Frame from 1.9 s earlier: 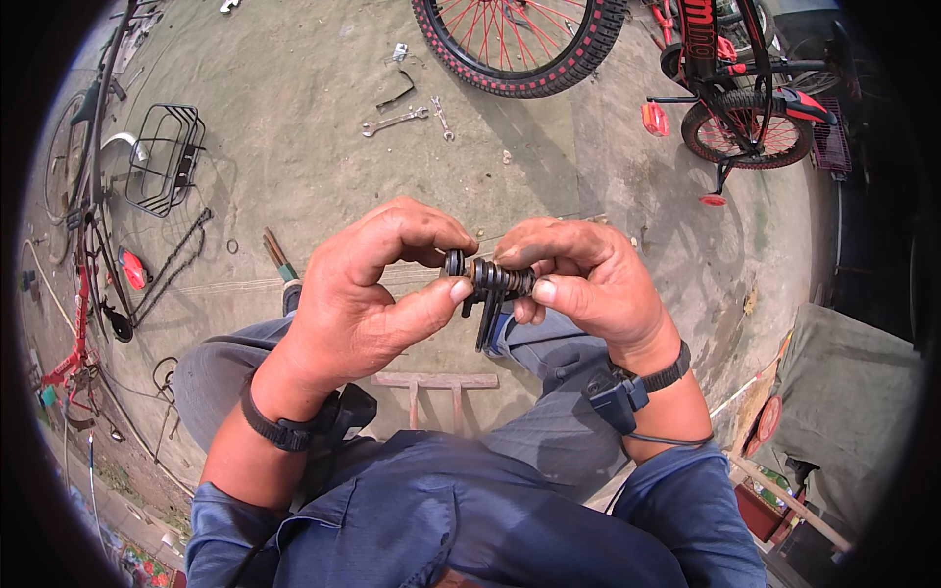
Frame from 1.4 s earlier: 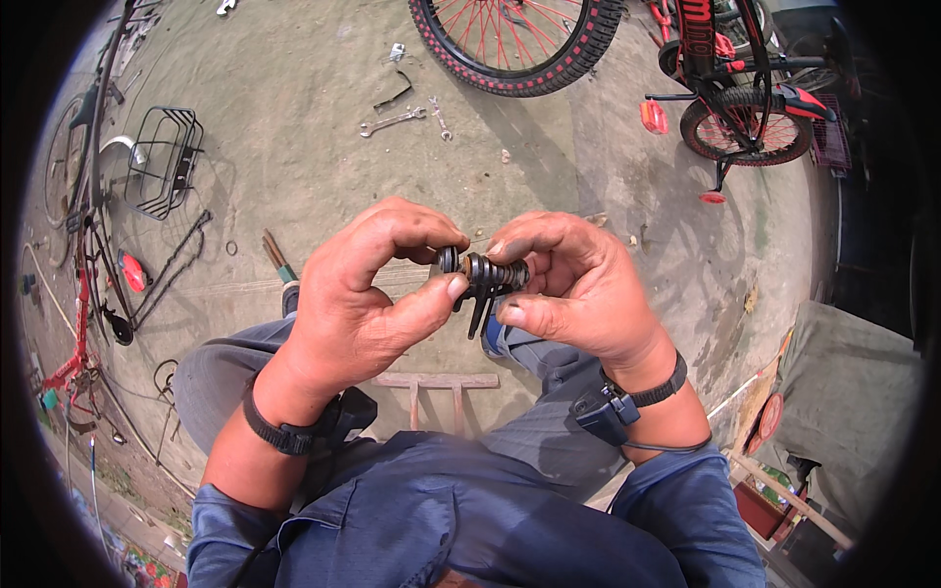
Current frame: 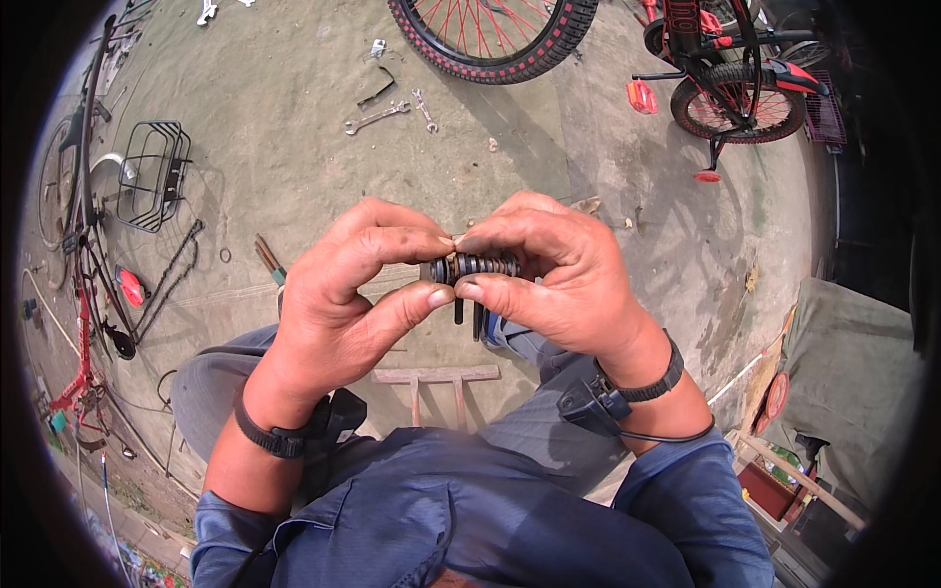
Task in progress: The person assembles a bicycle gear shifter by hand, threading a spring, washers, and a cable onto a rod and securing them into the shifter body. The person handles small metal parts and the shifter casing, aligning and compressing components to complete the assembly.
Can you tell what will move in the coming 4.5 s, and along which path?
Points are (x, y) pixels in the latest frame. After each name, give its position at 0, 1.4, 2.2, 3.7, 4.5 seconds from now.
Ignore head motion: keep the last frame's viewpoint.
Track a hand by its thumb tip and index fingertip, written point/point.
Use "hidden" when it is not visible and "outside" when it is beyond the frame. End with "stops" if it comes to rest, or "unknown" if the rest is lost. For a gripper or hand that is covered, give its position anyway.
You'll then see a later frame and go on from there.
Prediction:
black folding hex key multi-tool: (470, 270) (462, 274) (444, 267) (499, 245) (487, 254)
left hand: (447, 294)/(445, 249) (429, 292)/(416, 256) (418, 278)/(413, 225) (455, 293)/(451, 267) (460, 303)/(454, 262)
right hand: (474, 292)/(466, 252) (515, 273)/(481, 236) (484, 279)/(468, 245) (534, 279)/(497, 169) (502, 298)/(472, 189)

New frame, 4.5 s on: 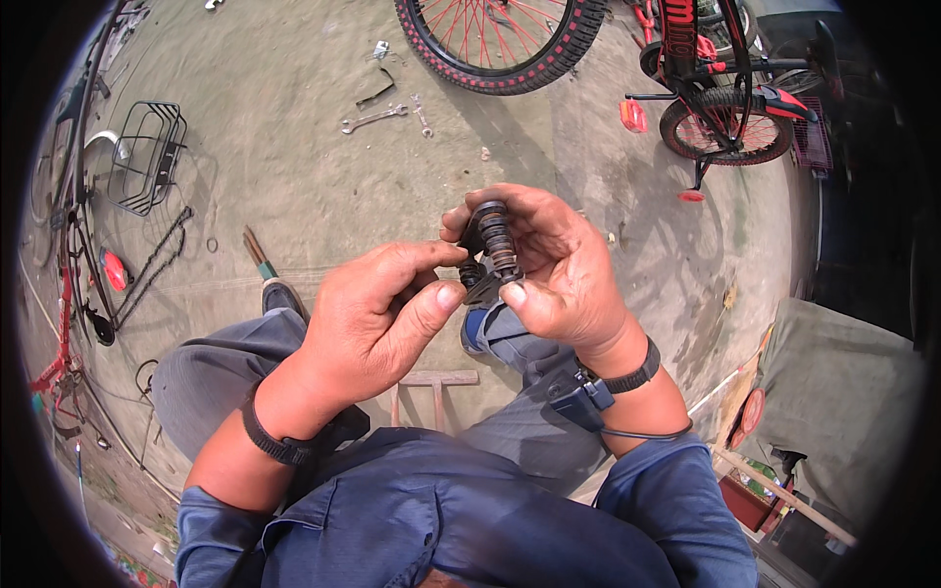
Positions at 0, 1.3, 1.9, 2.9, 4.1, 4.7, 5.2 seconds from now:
black folding hex key multi-tool: (490, 253) (449, 263) (452, 263) (462, 264) (483, 243) (498, 257) (497, 261)
left hand: (461, 299)/(456, 260) (445, 269)/(448, 256) (442, 264)/(452, 245) (449, 262)/(444, 236) (430, 252)/(421, 214) (497, 325)/(480, 284) (492, 330)/(468, 286)
right hand: (505, 294)/(478, 191) (446, 285)/(441, 220) (449, 284)/(440, 217) (446, 292)/(441, 221) (478, 275)/(481, 186) (579, 233)/(498, 163) (580, 237)/(484, 168)

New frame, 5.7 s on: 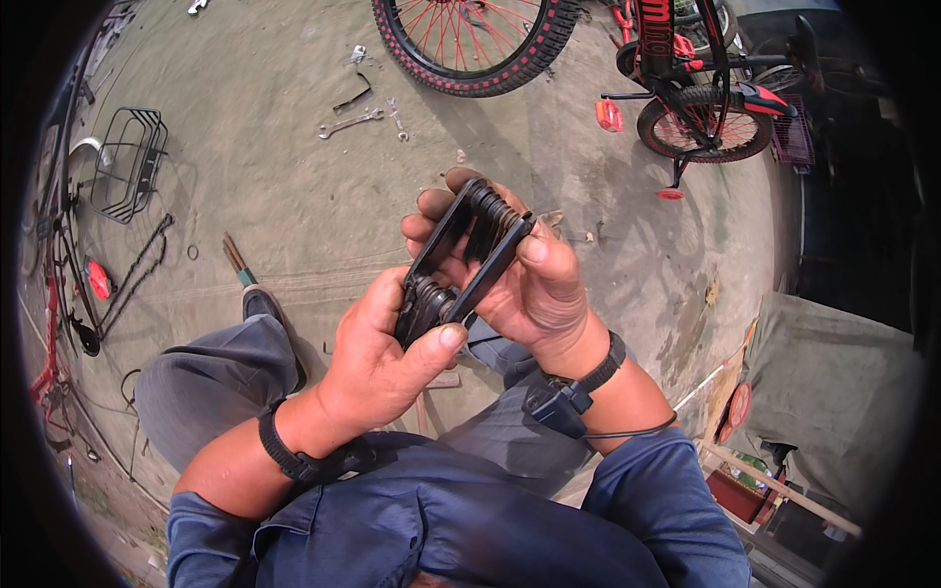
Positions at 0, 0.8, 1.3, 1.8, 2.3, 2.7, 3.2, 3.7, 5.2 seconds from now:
black folding hex key multi-tool: (463, 263) (506, 260) (542, 250) (593, 238) (628, 227) (636, 211) (638, 210) (590, 173) (407, 278)
small dark metal nut: hidden hidden (442, 175) (442, 175) (442, 175) (442, 175) (444, 162) (449, 141) (363, 302)
left hand: (459, 331)/(445, 292) (451, 317)/(436, 272) (418, 245)/(416, 239) (369, 212)/(361, 213) (406, 201)/(400, 198) (426, 184)/(425, 180) (426, 183)/(428, 180) (439, 145)/(440, 144) (353, 299)/(351, 266)
right hand: (532, 240)/(450, 172) (561, 262)/(493, 176) (562, 285)/(536, 184) (623, 266)/(596, 175) (669, 250)/(644, 188) (659, 203)/(644, 190) (659, 192)/(646, 185) (608, 184)/(579, 143) (387, 317)/(386, 241)

